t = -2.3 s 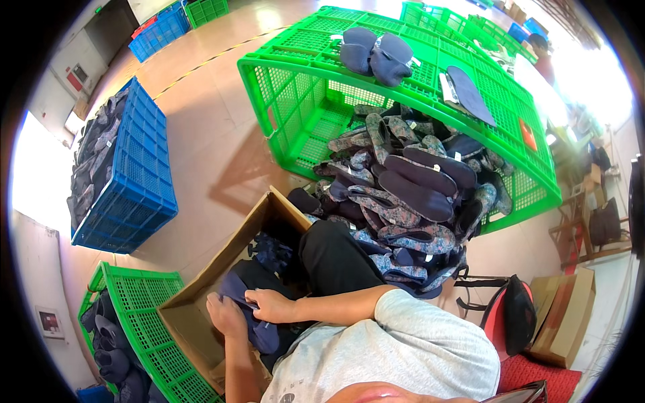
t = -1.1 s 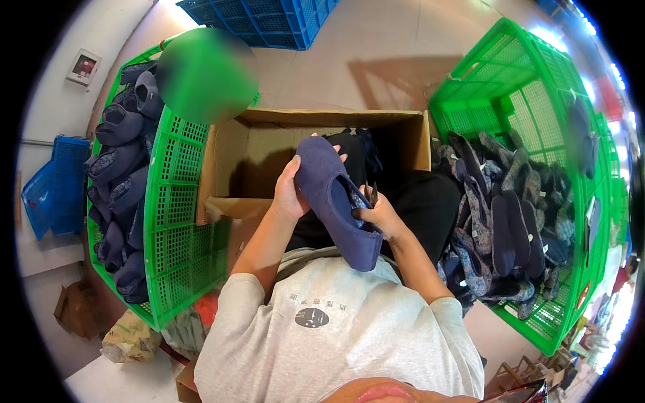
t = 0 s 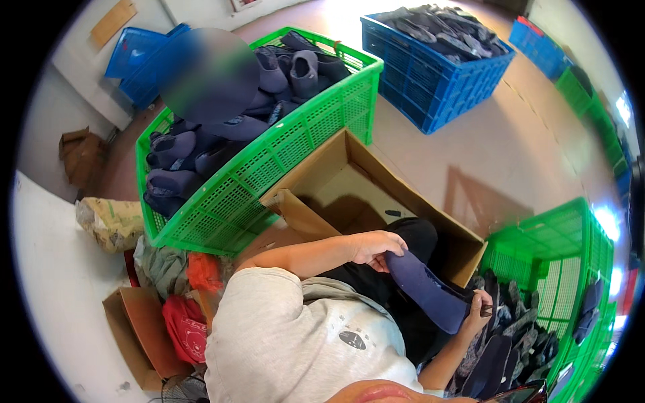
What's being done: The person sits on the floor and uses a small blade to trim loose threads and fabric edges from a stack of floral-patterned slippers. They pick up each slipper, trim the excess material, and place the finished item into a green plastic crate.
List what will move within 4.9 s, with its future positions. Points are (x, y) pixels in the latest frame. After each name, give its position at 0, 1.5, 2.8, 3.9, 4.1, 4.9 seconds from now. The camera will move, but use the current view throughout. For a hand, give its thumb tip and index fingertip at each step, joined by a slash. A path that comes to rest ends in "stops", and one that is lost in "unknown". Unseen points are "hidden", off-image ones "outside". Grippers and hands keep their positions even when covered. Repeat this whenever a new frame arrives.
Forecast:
navy slipper with floral lining: hidden hidden (488, 276) (374, 276) stops
small black thread snips: (485, 310) (467, 295) (483, 343) (416, 297) stops
left hand: (402, 252)/(407, 251) (409, 230)/(416, 230) (438, 242)/(439, 241) (402, 287)/(411, 281) (404, 290)/(413, 284) (404, 282)/(409, 278)
right hand: (480, 295)/(479, 291) (467, 292)/(468, 293) (475, 332)/(486, 323) (402, 294)/(410, 286) stops

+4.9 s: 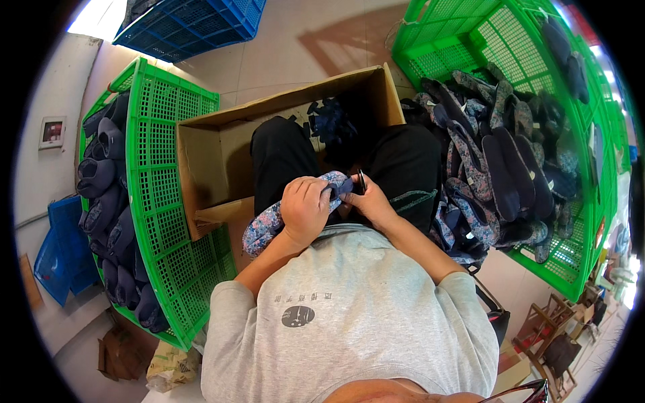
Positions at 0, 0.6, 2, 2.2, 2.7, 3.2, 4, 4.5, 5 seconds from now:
small black thread snips: (360, 183) (355, 186) (356, 185) (362, 182) (368, 177) (362, 190) (345, 189) stops
left hand: (326, 190)/(324, 185) (329, 191)/(326, 189) (330, 191)/(326, 188) (329, 191)/(331, 184) (335, 189)/(343, 183) (343, 171)/(335, 176) (346, 166)/(344, 173) (348, 166)/(347, 173) (348, 161)/(345, 168)
right hand: (341, 197)/(345, 183) (354, 185)/(352, 179) (346, 194)/(345, 178) (347, 187)/(349, 178) (354, 175)/(356, 172) (377, 187)/(366, 181) (344, 185)/(346, 192) (345, 183)/(347, 189) (346, 179)/(349, 187)

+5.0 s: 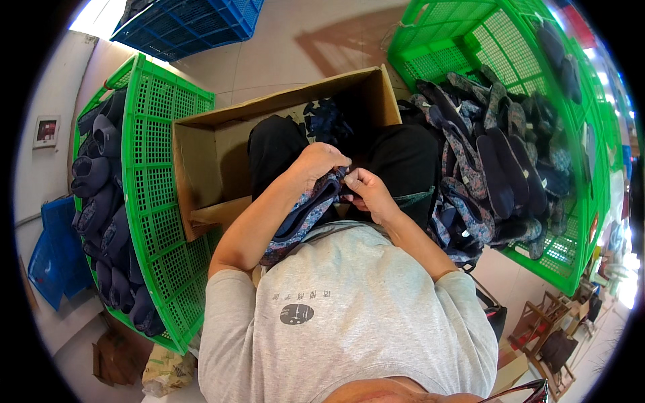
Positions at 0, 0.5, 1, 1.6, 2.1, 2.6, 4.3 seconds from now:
navy slipper with floral lining: (303, 216) (302, 212) (303, 210) (305, 207) (296, 203) (323, 174) (325, 189)
small black thread snips: (348, 185) (350, 180) (349, 179) (358, 155) (338, 153) (363, 115) hidden
left hand: (348, 159)/(345, 167) (313, 134)/(316, 133) (325, 190)/(323, 172) (320, 180)/(313, 177) (323, 156)/(314, 150) (326, 133)/(333, 108) (332, 183)/(339, 162)
right hand: (346, 177)/(349, 185) (354, 174)/(353, 183) (352, 174)/(351, 180) (343, 156)/(345, 162) (323, 164)/(334, 138) (356, 131)/(353, 109) (325, 164)/(323, 163)

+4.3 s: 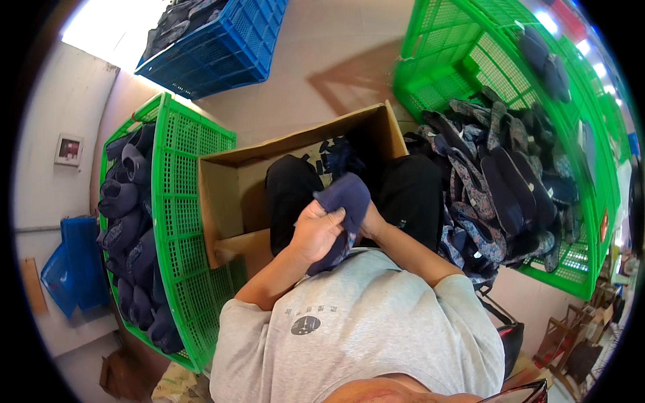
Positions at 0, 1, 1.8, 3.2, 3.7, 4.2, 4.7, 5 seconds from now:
navy slipper with floral lining: (338, 219) (317, 216) (313, 221) (287, 202) (290, 209) (288, 206) (286, 209) (284, 216)
left hand: (340, 212)/(347, 193) (300, 201)/(295, 186) (295, 215)/(288, 210) (283, 194)/(280, 195) (301, 213)/(289, 213) (311, 217)/(311, 211) (321, 188)/(318, 186) (316, 193)/(313, 192)
right hand: (337, 197)/(335, 196) (333, 216)/(334, 209) (329, 216)/(333, 212) (331, 223)/(319, 209) (330, 213)/(322, 210) (329, 220)/(324, 206) (339, 224)/(330, 207) (344, 226)/(335, 210)

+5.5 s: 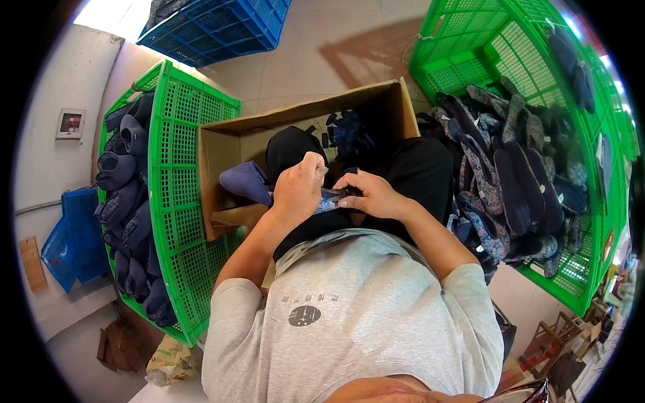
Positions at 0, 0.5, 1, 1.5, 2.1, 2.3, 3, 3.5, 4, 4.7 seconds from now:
navy slipper with floral lining: (282, 191) (285, 189) (313, 174) (331, 180) (325, 184) (326, 185) (330, 184) (330, 183) (324, 182) (370, 167)
small black thread snips: (345, 191) (347, 186) (372, 173) (395, 162) (370, 170) (367, 169) (359, 179) (368, 178) (387, 156) (369, 165)
left hand: (323, 170)/(319, 168) (318, 166)/(318, 163) (312, 145)/(311, 134) (316, 195)/(313, 177) (318, 197)/(313, 184) (321, 199)/(315, 185) (323, 198)/(315, 188) (324, 196)/(315, 190) (321, 197)/(324, 181) (363, 160)/(365, 160)
right hand: (343, 205)/(340, 192) (341, 198)/(337, 187) (343, 179)/(342, 171) (380, 163)/(372, 163) (348, 176)/(345, 166) (348, 172)/(348, 172) (357, 185)/(363, 179) (360, 175)/(364, 175) (375, 156)/(370, 157) (392, 173)/(394, 155)

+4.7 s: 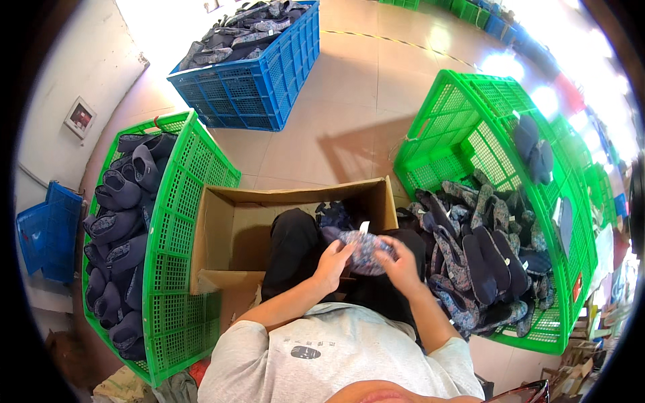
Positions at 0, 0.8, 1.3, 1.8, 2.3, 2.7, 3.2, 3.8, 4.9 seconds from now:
navy slipper with floral lining: (359, 250) (332, 259) (329, 252) (320, 255) (311, 255) (301, 243) (313, 269) (311, 261) (287, 253)
small black thread snips: (357, 249) (338, 256) (347, 232) (339, 232) (336, 233) (318, 243) (334, 248) (328, 249) hidden
left hand: (353, 243)/(354, 244) (320, 246)/(315, 246) (319, 254)/(310, 248) (318, 271)/(307, 263) (308, 268)/(296, 262) (283, 246)/(286, 241) (302, 274)/(302, 255) (310, 252)/(311, 239) (289, 229)/(288, 213)
right hand: (376, 255)/(380, 241) (323, 261)/(327, 257) (329, 241)/(332, 239) (318, 242)/(322, 239) (314, 240)/(320, 238) (307, 246)/(309, 242) (320, 259)/(329, 250) (319, 258)/(326, 251) (298, 262)/(297, 257)

